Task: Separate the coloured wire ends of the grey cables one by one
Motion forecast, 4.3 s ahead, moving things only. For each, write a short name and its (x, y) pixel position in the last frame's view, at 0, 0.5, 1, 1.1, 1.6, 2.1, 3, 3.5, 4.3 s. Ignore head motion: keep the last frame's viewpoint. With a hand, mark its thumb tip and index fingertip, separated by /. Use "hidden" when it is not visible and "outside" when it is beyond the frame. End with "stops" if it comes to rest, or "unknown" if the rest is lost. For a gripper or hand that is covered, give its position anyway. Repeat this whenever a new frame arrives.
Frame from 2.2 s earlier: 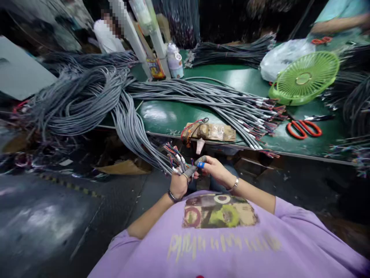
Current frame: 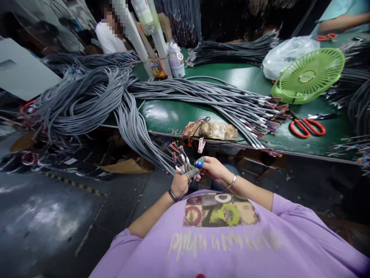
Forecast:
left hand: (199, 169)/(198, 172) (194, 164)/(193, 168) (200, 158)/(199, 161) (200, 158)/(199, 161) (202, 159)/(201, 161) (200, 163)/(199, 167) (197, 164)/(196, 166) (198, 158)/(198, 162) (196, 160)/(195, 163)
right hand: (196, 163)/(199, 166) (206, 154)/(208, 160) (204, 140)/(201, 149) (205, 139)/(201, 149) (205, 137)/(197, 145) (201, 159)/(201, 159) (200, 156)/(201, 160) (205, 136)/(197, 145) (204, 139)/(198, 147)

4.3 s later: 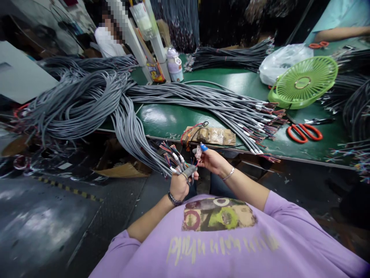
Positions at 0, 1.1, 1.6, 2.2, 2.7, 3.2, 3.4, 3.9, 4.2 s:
left hand: (194, 166)/(193, 169) (193, 163)/(192, 166) (194, 161)/(194, 165) (198, 161)/(198, 164) (197, 164)/(196, 168) (199, 172)/(198, 176) (200, 174)/(199, 179) (198, 174)/(198, 178) (199, 177)/(199, 180)
right hand: (202, 144)/(196, 152) (199, 168)/(201, 169) (201, 144)/(196, 150) (201, 144)/(198, 151) (206, 144)/(201, 153) (195, 170)/(198, 170) (194, 168)/(198, 170) (198, 172)/(200, 172) (195, 170)/(197, 172)

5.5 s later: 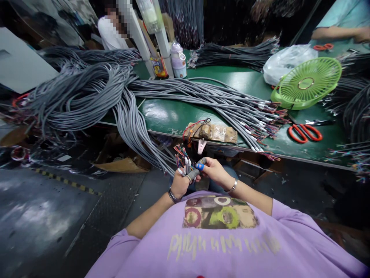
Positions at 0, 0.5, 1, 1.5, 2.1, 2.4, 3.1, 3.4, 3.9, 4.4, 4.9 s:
left hand: (200, 171)/(198, 174) (195, 165)/(193, 169) (200, 158)/(198, 161) (201, 158)/(199, 161) (199, 164)/(198, 168) (196, 162)/(196, 166) (201, 158)/(199, 162) (198, 161)/(197, 165) (197, 156)/(197, 160) (198, 157)/(198, 163) (196, 164)/(197, 162)
right hand: (196, 165)/(199, 167) (200, 162)/(202, 167) (203, 138)/(197, 146) (203, 138)/(197, 144) (199, 160)/(201, 162) (205, 152)/(204, 158) (204, 138)/(197, 144) (207, 138)/(198, 146) (202, 140)/(198, 145) (206, 139)/(199, 147) (200, 159)/(203, 162)

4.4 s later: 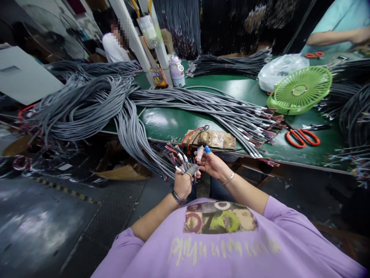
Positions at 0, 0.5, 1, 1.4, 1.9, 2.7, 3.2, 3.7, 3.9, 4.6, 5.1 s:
bundle of grey cables with coloured wire ends: (137, 146) (136, 147) (135, 147) (136, 145) (137, 145) (136, 160) (135, 165) (136, 159) (138, 157) (141, 155) (140, 150)
left hand: (197, 165)/(198, 171) (196, 172)/(196, 170) (194, 173)/(193, 169) (195, 168)/(194, 164) (196, 168)/(196, 165) (202, 192)/(200, 183) (186, 202)/(190, 195) (186, 190)/(189, 182) (198, 186)/(198, 179) (197, 185)/(195, 186) (195, 177)/(196, 180)
right hand: (205, 146)/(198, 154) (199, 167)/(202, 169) (204, 152)/(201, 158) (205, 147)/(202, 156) (205, 145)/(197, 153) (197, 189)/(193, 181) (204, 191)/(200, 187) (192, 193)/(194, 193) (197, 187)/(202, 190) (189, 183)/(193, 181) (195, 174)/(197, 175)

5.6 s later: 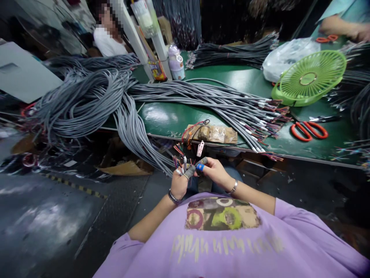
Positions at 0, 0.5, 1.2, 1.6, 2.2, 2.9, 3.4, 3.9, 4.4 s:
left hand: (195, 167)/(196, 172) (198, 171)/(198, 178) (199, 171)/(198, 179) (197, 168)/(197, 173) (196, 167)/(195, 171) (202, 163)/(200, 167) (199, 167)/(199, 175) (197, 166)/(197, 173) (196, 161)/(197, 166)
right hand: (197, 166)/(199, 168) (194, 167)/(195, 169) (196, 164)/(198, 168) (195, 165)/(197, 166) (209, 144)/(202, 154) (203, 140)/(199, 149) (203, 158)/(201, 162) (200, 162)/(201, 165) (205, 141)/(198, 151)

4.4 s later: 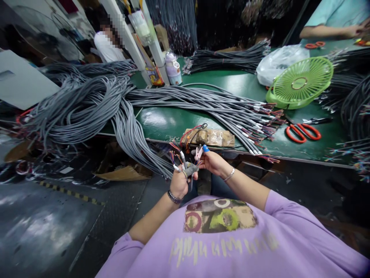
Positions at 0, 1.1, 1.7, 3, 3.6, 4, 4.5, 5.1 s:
left hand: (195, 165)/(196, 170) (196, 166)/(197, 172) (198, 166)/(197, 172) (196, 167)/(196, 171) (200, 164)/(199, 168) (198, 168)/(197, 171) (204, 177)/(203, 179) (199, 172)/(197, 173)
right hand: (203, 145)/(196, 155) (201, 146)/(197, 154) (202, 147)/(197, 152) (205, 150)/(201, 160) (200, 146)/(197, 152) (204, 153)/(200, 161) (199, 174)/(201, 175) (198, 171)/(199, 171)

